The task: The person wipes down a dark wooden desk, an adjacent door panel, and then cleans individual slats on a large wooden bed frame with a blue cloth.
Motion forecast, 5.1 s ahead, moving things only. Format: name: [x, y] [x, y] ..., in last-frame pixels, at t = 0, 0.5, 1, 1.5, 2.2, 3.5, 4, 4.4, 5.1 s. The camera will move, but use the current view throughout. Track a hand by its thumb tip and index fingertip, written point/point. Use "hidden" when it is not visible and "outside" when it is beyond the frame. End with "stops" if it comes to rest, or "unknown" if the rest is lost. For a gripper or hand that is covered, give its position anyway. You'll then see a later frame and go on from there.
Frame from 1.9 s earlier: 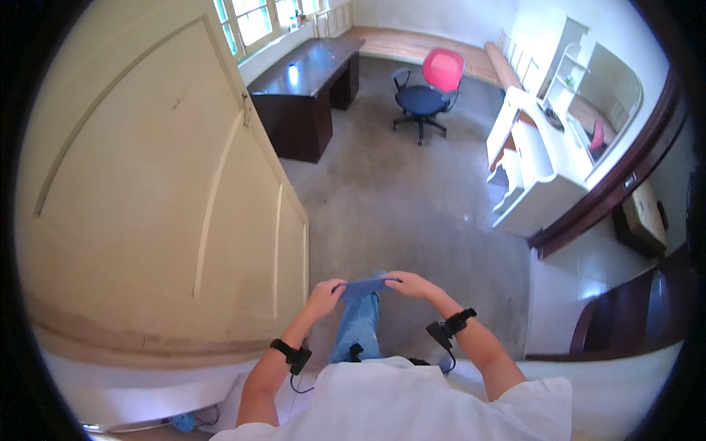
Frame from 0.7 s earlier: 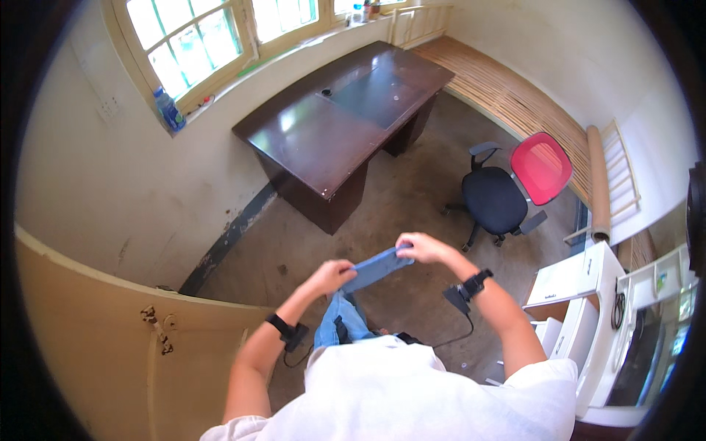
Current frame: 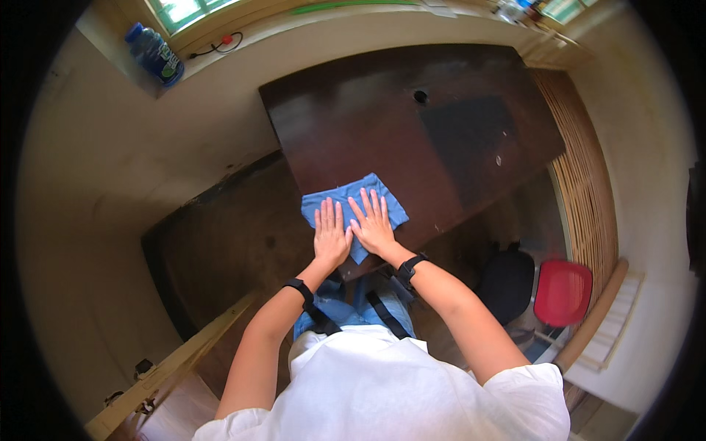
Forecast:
blue cloth: [353, 209] [294, 99] [315, 117] [377, 219] [359, 231] [437, 194] [422, 200] [263, 209] [273, 107]
left hand: [350, 228]/[336, 204] [288, 113]/[275, 99] [313, 129]/[299, 113] [378, 239]/[365, 222] [354, 251]/[338, 234] [227, 234]/[220, 240] [229, 246]/[222, 251] stops
right hand: [353, 220]/[353, 196] [292, 106]/[288, 90] [316, 123]/[312, 105] [380, 233]/[375, 213] [355, 246]/[350, 227] [421, 183]/[436, 166] [409, 196]/[426, 178] [261, 240]/[241, 224] [270, 114]/[268, 100]

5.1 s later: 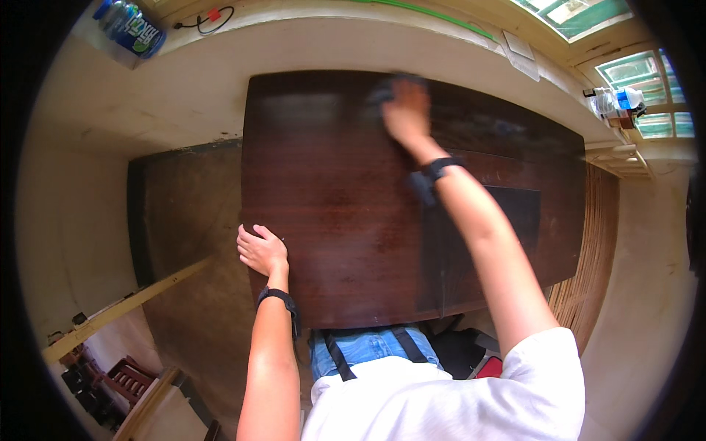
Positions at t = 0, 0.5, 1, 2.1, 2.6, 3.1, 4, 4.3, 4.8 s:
blue cloth: [397, 97] [447, 109] [343, 128] [393, 280] [372, 287] [511, 273] [517, 268] [430, 254] [428, 237]
left hand: [254, 227]/[241, 227] [257, 225]/[243, 226] [263, 220]/[248, 222] [258, 254]/[260, 254] [285, 254]/[261, 242] [337, 248]/[313, 236] [339, 254]/[317, 242] [324, 251]/[303, 237] [344, 247]/[324, 227]
right hand: [390, 103]/[395, 86] [442, 112]/[448, 95] [329, 129]/[331, 102] [388, 298]/[389, 268] [365, 304]/[355, 283] [501, 280]/[516, 267] [506, 271]/[521, 263] [421, 269]/[420, 249] [417, 252]/[418, 227]

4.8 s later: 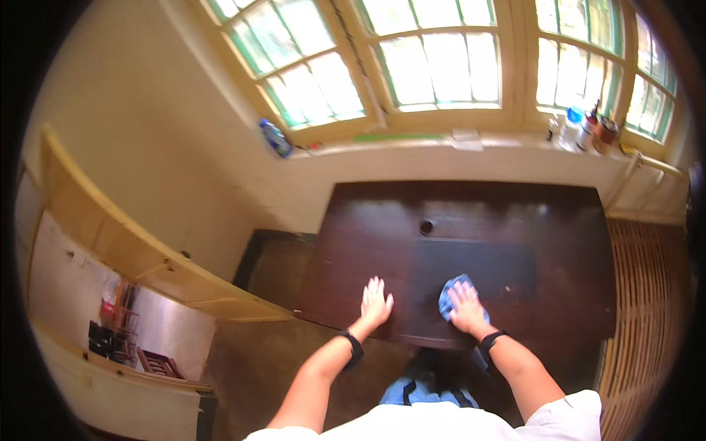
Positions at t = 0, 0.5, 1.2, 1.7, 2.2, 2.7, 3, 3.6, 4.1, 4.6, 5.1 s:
blue cloth: [460, 300] [526, 324] [511, 230] [532, 203] [530, 238] [415, 312] [387, 304] [436, 307] [501, 316] [593, 305] [508, 303]
left hand: [390, 297]/[379, 281] [413, 240]/[395, 230] [410, 241]/[392, 229] [408, 240]/[390, 228] [412, 238]/[392, 228] [395, 306]/[388, 286] [346, 344]/[336, 336] [399, 311]/[388, 294] [459, 309]/[453, 289] [467, 294]/[438, 282] [469, 300]/[440, 284]
right hand: [451, 313]/[451, 291] [514, 328]/[532, 312] [501, 233]/[510, 218] [529, 206]/[531, 195] [522, 243]/[528, 227] [406, 326]/[401, 305] [383, 322]/[371, 301] [433, 324]/[427, 301] [493, 332]/[496, 308] [585, 310]/[595, 295] [493, 314]/[496, 294]

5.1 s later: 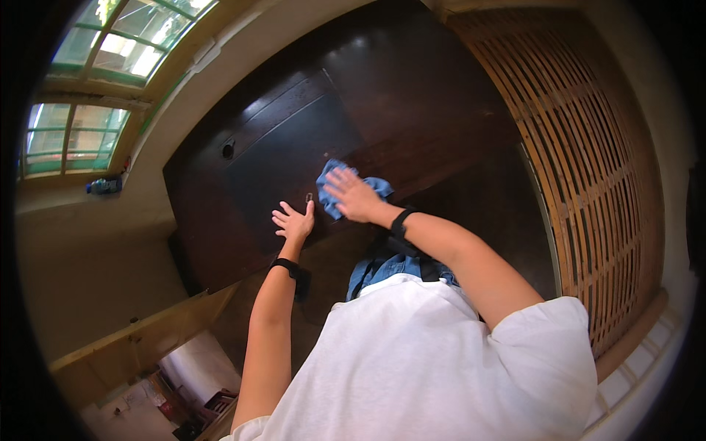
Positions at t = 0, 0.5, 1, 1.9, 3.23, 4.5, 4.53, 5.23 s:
blue cloth: [346, 187] [483, 110] [331, 146] [344, 154] [337, 45] [438, 121] [439, 120] [418, 126]
left hand: [311, 203]/[280, 204] [303, 170]/[280, 175] [306, 168]/[278, 173] [303, 176]/[276, 180] [315, 135]/[286, 140] [381, 182]/[361, 160] [382, 186]/[362, 162] [421, 183]/[390, 173]
right hand: [337, 207]/[326, 188] [476, 111]/[477, 97] [334, 168]/[314, 156] [347, 178]/[328, 161] [338, 63]/[326, 50] [440, 152]/[418, 128] [441, 153]/[417, 129] [440, 161]/[405, 151]

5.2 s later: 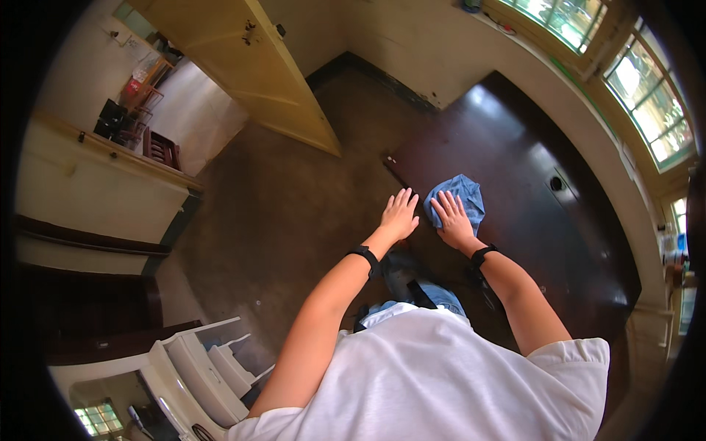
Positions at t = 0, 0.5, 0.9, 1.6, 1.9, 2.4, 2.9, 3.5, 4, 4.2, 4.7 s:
blue cloth: [456, 203] [452, 201] [484, 240] [457, 221] [456, 198] [569, 281] [502, 136] [565, 223] [451, 215] [472, 218] [275, 37]
left hand: [416, 220]/[414, 196] [427, 217]/[422, 195] [437, 206]/[426, 186] [428, 202]/[428, 196] [414, 161]/[411, 174] [417, 168]/[408, 180] [416, 168]/[407, 179] [420, 168]/[411, 181] [426, 177]/[425, 179] [378, 150]/[379, 154] [261, 73]/[249, 58]
right hand: [438, 231]/[433, 200] [430, 223]/[429, 196] [464, 255]/[472, 232] [431, 227]/[446, 205] [441, 218]/[444, 192] [565, 262]/[577, 269] [483, 137]/[493, 120] [557, 207]/[571, 209] [437, 226]/[453, 205] [453, 220]/[466, 203] [284, 22]/[289, 17]

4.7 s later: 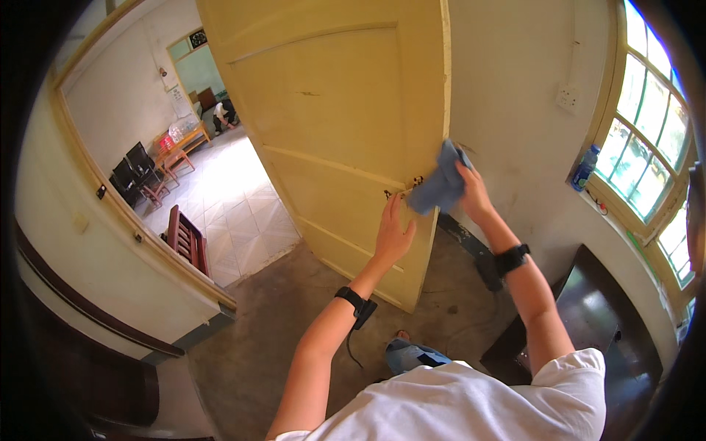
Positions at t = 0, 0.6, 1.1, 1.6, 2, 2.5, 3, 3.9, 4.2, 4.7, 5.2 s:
blue cloth: [440, 182] [459, 165] [492, 214] [479, 220] [402, 190] [299, 171] [383, 161] [363, 24] [291, 21] outside outside
left hand: [413, 221]/[399, 196] [409, 230]/[417, 204] [339, 184]/[340, 164] [302, 135]/[292, 118] [288, 136]/[278, 121] [273, 121]/[256, 108] [264, 126]/[250, 115] [262, 107]/[244, 97] [268, 110]/[248, 98] [266, 114]/[246, 101] [272, 113]/[254, 100]
right hand: [462, 169]/[457, 160] [466, 148]/[474, 142] [501, 201]/[504, 204] [496, 200]/[507, 199] [397, 175]/[417, 172] [292, 176]/[290, 159] [380, 162]/[391, 142] [362, 29]/[356, 4] [292, 32]/[281, 11] outside outside

